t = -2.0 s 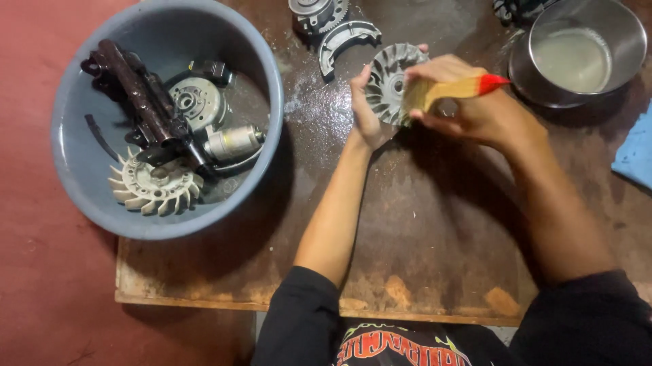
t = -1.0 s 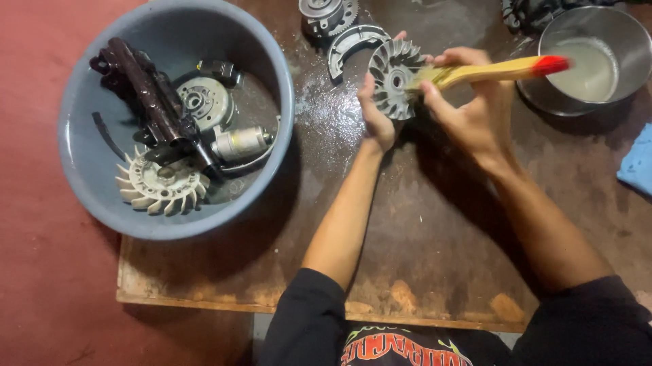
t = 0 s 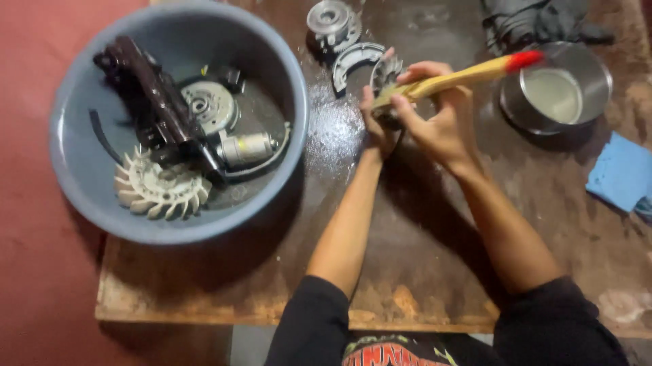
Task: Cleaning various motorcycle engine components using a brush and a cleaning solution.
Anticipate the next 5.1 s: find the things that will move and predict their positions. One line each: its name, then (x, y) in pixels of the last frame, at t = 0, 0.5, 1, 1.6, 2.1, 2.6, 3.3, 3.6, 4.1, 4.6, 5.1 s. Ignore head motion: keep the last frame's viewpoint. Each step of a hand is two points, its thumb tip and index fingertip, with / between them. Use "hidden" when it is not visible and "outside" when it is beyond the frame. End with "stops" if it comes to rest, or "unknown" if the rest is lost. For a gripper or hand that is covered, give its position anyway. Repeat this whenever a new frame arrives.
finned metal pulley disc: (388, 86) (408, 117) (406, 101) (392, 103) (387, 93) (373, 90) (377, 91) (373, 91) (374, 98) stops
yellow paintbrush with red tip: (450, 81) (460, 80) (477, 33) (453, 53) (450, 58) (419, 82) (418, 108) (432, 99) (428, 108) (427, 103) (417, 107)
left hand: (365, 98)/(396, 81) (377, 90)/(422, 90) (381, 89)/(420, 85) (367, 93)/(406, 96) (355, 80)/(408, 68) (338, 88)/(384, 68) (347, 92)/(390, 91) (344, 102)/(381, 103) (347, 97)/(378, 86) (344, 95)/(381, 84) (344, 97)/(387, 104)
right hand: (401, 97)/(417, 72) (414, 89)/(417, 62) (422, 56)/(423, 39) (406, 71)/(404, 54) (409, 74)/(408, 64) (394, 89)/(396, 72) (389, 100)/(390, 89) (387, 103)/(393, 83) (386, 106)/(390, 95) stops

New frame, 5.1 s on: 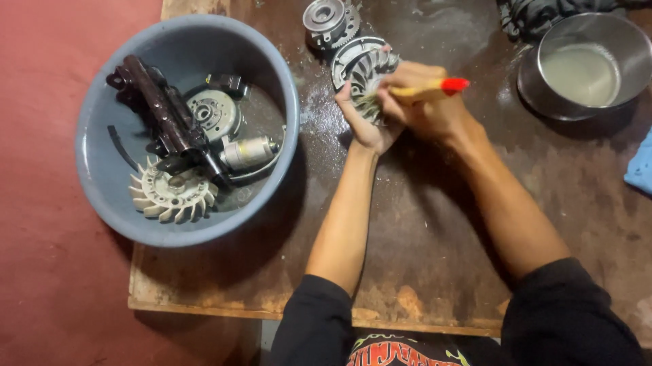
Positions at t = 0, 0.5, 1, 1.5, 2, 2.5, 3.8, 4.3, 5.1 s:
finned metal pulley disc: (377, 86) (391, 88) (397, 83) (405, 80) (399, 73) (413, 75) (419, 67) (412, 71) (403, 74)
yellow paintbrush with red tip: (418, 94) (431, 83) (421, 85) (414, 115) (510, 73) (448, 102) (487, 88) (564, 44) (596, 43)
left hand: (344, 87)/(389, 91) (359, 75)/(399, 58) (370, 72)/(406, 55) (371, 71)/(411, 46) (387, 76)/(413, 66) (421, 86)/(418, 82) (407, 65)/(410, 80) (397, 66)/(404, 79) (394, 65)/(395, 60)
right hand: (383, 92)/(386, 86) (400, 82)/(404, 78) (391, 85)/(399, 82) (400, 96)/(405, 94) (451, 72)/(451, 69) (435, 78)/(442, 66) (441, 75)/(445, 66) (502, 29)/(500, 26) (580, 50)/(600, 41)

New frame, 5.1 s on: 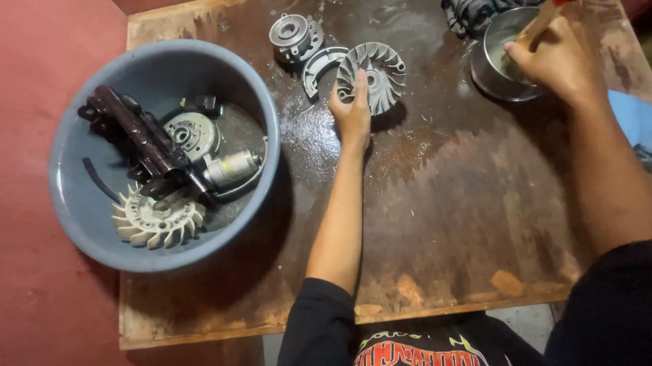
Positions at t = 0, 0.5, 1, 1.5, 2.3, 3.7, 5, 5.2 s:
finned metal pulley disc: (371, 78) (375, 80) (375, 81) (377, 81) (375, 79) (381, 82) (381, 96) (379, 92)
yellow paintbrush with red tip: (534, 33) (532, 26) (555, 15) (594, 4) (588, 13) (466, 79) (433, 74) (432, 77)
left hand: (361, 71)/(361, 67) (362, 73)/(355, 69) (360, 75)/(351, 71) (364, 72)/(354, 71) (362, 72)/(364, 71) (371, 77)/(380, 77) (352, 73)/(388, 54) (345, 75)/(381, 56)
right hand: (522, 39)/(537, 30) (504, 54)/(518, 39) (510, 45)/(517, 34) (567, 13)/(565, 11) (563, 24)/(568, 19) (407, 75)/(420, 70) (404, 86)/(401, 67) (387, 89)/(388, 73)

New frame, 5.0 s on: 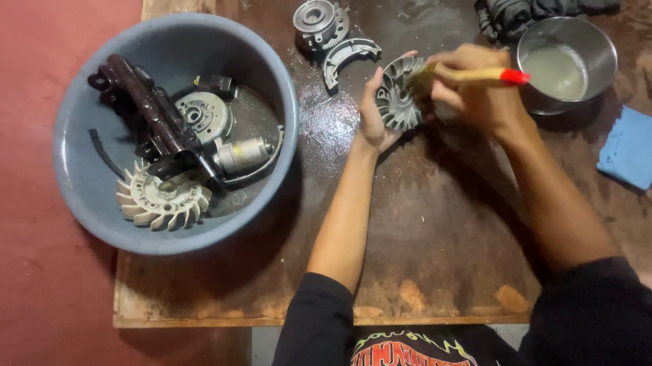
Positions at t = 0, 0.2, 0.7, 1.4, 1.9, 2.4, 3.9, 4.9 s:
finned metal pulley disc: (403, 94) (402, 89) (390, 82) (383, 75) (382, 83) (387, 84) (370, 74) (386, 80)
yellow paintbrush with red tip: (464, 76) (462, 80) (419, 84) (417, 83) (420, 83) (432, 55) (464, 57) (390, 122)
left hand: (377, 67)/(416, 51) (369, 68)/(408, 51) (358, 67)/(394, 51) (347, 64)/(389, 44) (349, 65)/(391, 48) (351, 71)/(386, 49) (365, 80)/(393, 76) (353, 64)/(391, 43)
right hand: (431, 85)/(430, 65) (414, 87)/(416, 71) (399, 78)/(401, 69) (391, 80)/(392, 68) (386, 90)/(385, 82) (396, 64)/(400, 56) (420, 51)/(412, 57) (377, 98)/(386, 95)

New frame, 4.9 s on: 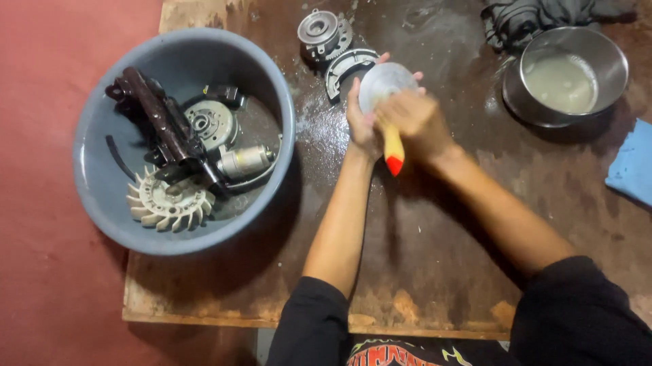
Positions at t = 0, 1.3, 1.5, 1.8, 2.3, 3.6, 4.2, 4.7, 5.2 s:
finned metal pulley disc: (388, 90) (407, 106) (399, 104) (387, 94) (393, 95) (377, 96) (384, 101) (378, 98) (396, 95)
yellow paintbrush with red tip: (390, 132) (430, 41) (532, 17) (601, 50) (638, 42) (392, 102) (390, 146) (375, 136) (373, 153)
left hand: (356, 75)/(393, 55) (372, 81)/(414, 70) (358, 85)/(402, 63) (360, 88)/(383, 52) (370, 86)/(399, 57) (359, 83)/(389, 66) (359, 86)/(393, 67) (360, 87)/(384, 58) (364, 79)/(399, 52)
right hand: (378, 108)/(387, 106) (403, 49)/(408, 53) (531, 10)/(535, 16) (577, 67)/(597, 62) (601, 45)/(616, 44) (384, 76)/(383, 73) (379, 115)/(386, 107) (377, 112)/(381, 109) (380, 108)/(379, 107)

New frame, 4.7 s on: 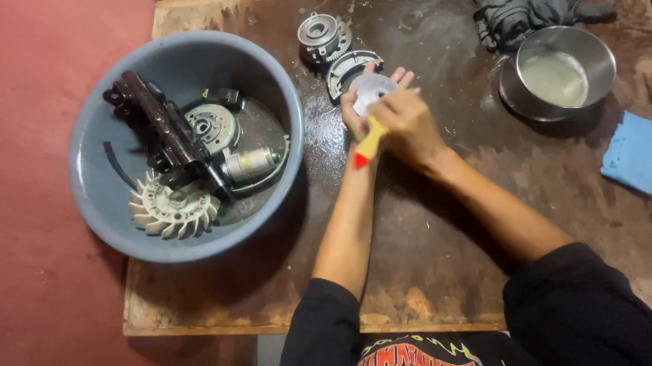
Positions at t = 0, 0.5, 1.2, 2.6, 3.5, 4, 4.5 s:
finned metal pulley disc: (373, 98) (392, 93) (391, 102) (387, 88) (376, 101) (378, 97) (389, 94)
yellow paintbrush with red tip: (373, 134) (370, 152) (417, 56) (448, 57) (420, 99) (457, 40) (447, 35)
left hand: (355, 86)/(378, 57) (360, 78)/(394, 50) (350, 76)/(398, 61) (368, 80)/(377, 77) (350, 78)/(374, 60) (341, 88)/(373, 65) (349, 82)/(389, 54)
right hand: (374, 110)/(378, 107) (376, 106)/(376, 106) (380, 76)/(379, 70) (416, 59)/(420, 59) (386, 89)/(385, 83) (442, 35)/(437, 39) (454, 22)/(452, 39)

